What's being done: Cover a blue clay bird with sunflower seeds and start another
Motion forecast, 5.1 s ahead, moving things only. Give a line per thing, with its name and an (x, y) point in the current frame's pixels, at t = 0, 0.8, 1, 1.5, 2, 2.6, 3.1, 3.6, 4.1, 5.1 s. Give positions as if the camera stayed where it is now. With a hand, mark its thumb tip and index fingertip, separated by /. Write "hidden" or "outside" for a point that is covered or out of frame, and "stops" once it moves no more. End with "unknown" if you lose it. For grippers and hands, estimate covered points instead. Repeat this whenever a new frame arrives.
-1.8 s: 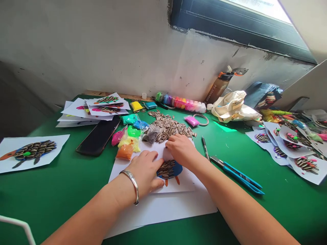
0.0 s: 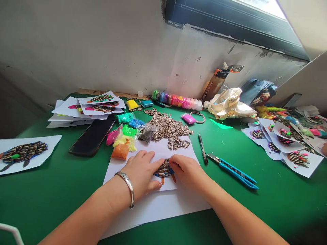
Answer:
left hand: (160, 183)/(164, 162) (160, 182)/(165, 162) (160, 182)/(164, 162) (159, 181)/(162, 161) (157, 180)/(159, 165) stops
right hand: (174, 165)/(172, 169) (176, 165)/(177, 172) (175, 165)/(177, 173) (181, 148)/(176, 152) (170, 147)/(171, 152) (180, 169)/(173, 171) (180, 171)/(172, 176) (178, 169)/(170, 174) (180, 168)/(174, 169) (180, 168)/(176, 170)

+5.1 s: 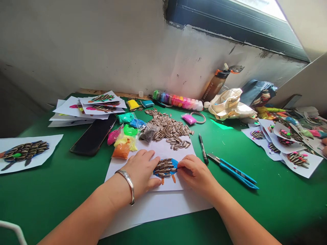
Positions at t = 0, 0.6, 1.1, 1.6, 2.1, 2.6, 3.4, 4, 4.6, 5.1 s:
left hand: (160, 180)/(161, 164) (163, 188)/(165, 175) (163, 189)/(163, 179) (157, 183)/(167, 162) (159, 180)/(158, 161) (162, 179)/(154, 166) (161, 178)/(156, 165) (161, 175)/(156, 165) stops
right hand: (180, 168)/(176, 170) (177, 167)/(175, 171) (175, 167)/(175, 175) (181, 156)/(176, 157) (168, 141)/(167, 145) (164, 137)/(162, 141) (179, 170)/(175, 176) (178, 171)/(176, 176) (175, 172)/(175, 180) (180, 173)/(178, 178)

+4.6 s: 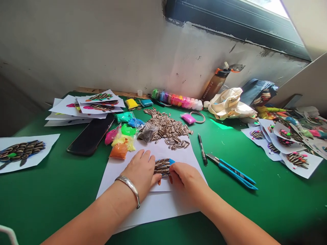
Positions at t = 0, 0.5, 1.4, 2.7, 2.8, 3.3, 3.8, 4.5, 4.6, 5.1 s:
left hand: (160, 175)/(155, 165) (160, 175)/(154, 164) (159, 175)/(155, 163) (144, 162)/(147, 163) (142, 163)/(147, 163) (137, 174)/(152, 167) (127, 183)/(148, 167) (131, 185)/(149, 169) (133, 184)/(149, 169) (131, 189)/(150, 173)
right hand: (173, 172)/(173, 180) (178, 173)/(176, 179) (178, 172)/(175, 180) (179, 155)/(173, 155) stops

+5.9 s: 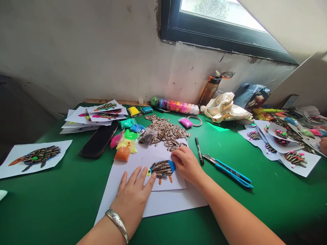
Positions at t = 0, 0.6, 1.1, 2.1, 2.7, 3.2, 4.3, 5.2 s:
paper card with blue clay bird: (161, 169) (160, 169) (159, 165) (159, 162) (162, 161) stops
left hand: (137, 189)/(154, 176) (151, 188)/(154, 169) (154, 178)/(153, 161) (147, 137)/(144, 138) (162, 157)/(166, 159) (162, 158)/(165, 160) (165, 159)/(165, 162) (164, 160)/(165, 161)
right hand: (174, 156)/(171, 158) (176, 159)/(171, 161) (167, 146)/(162, 150) unknown

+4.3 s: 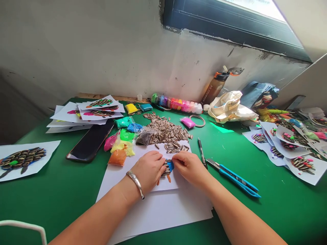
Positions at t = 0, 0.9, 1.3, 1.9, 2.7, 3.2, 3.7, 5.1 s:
left hand: (165, 165)/(165, 168) (165, 166)/(166, 167) (167, 167)/(168, 168) (168, 171)/(168, 168) stops
right hand: (177, 160)/(174, 166) (170, 149)/(165, 153) (176, 161)/(172, 162) (174, 162)/(171, 166) (174, 161)/(173, 166) (176, 164)/(173, 164) (177, 165)/(171, 166) (177, 162)/(174, 167)

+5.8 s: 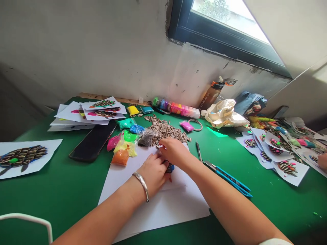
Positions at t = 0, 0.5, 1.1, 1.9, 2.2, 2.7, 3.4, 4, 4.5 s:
striped sunflower seed: (159, 147) (165, 155) (175, 165) (172, 167) (173, 167) (173, 167) hidden hidden hidden
left hand: (170, 174)/(172, 166) (171, 173)/(172, 166) (170, 174)/(171, 170) (169, 175)/(171, 172) (170, 174)/(170, 173) (170, 175)/(171, 173) (169, 171)/(169, 171) (169, 172)/(168, 172) (165, 163)/(166, 168)
right hand: (164, 148)/(162, 151) (163, 147)/(161, 150) (179, 164)/(177, 167) (176, 165)/(173, 167) (179, 165)/(177, 169) (179, 167)/(177, 171) (182, 177)/(173, 178) (179, 176)/(172, 179) (183, 171)/(175, 169)

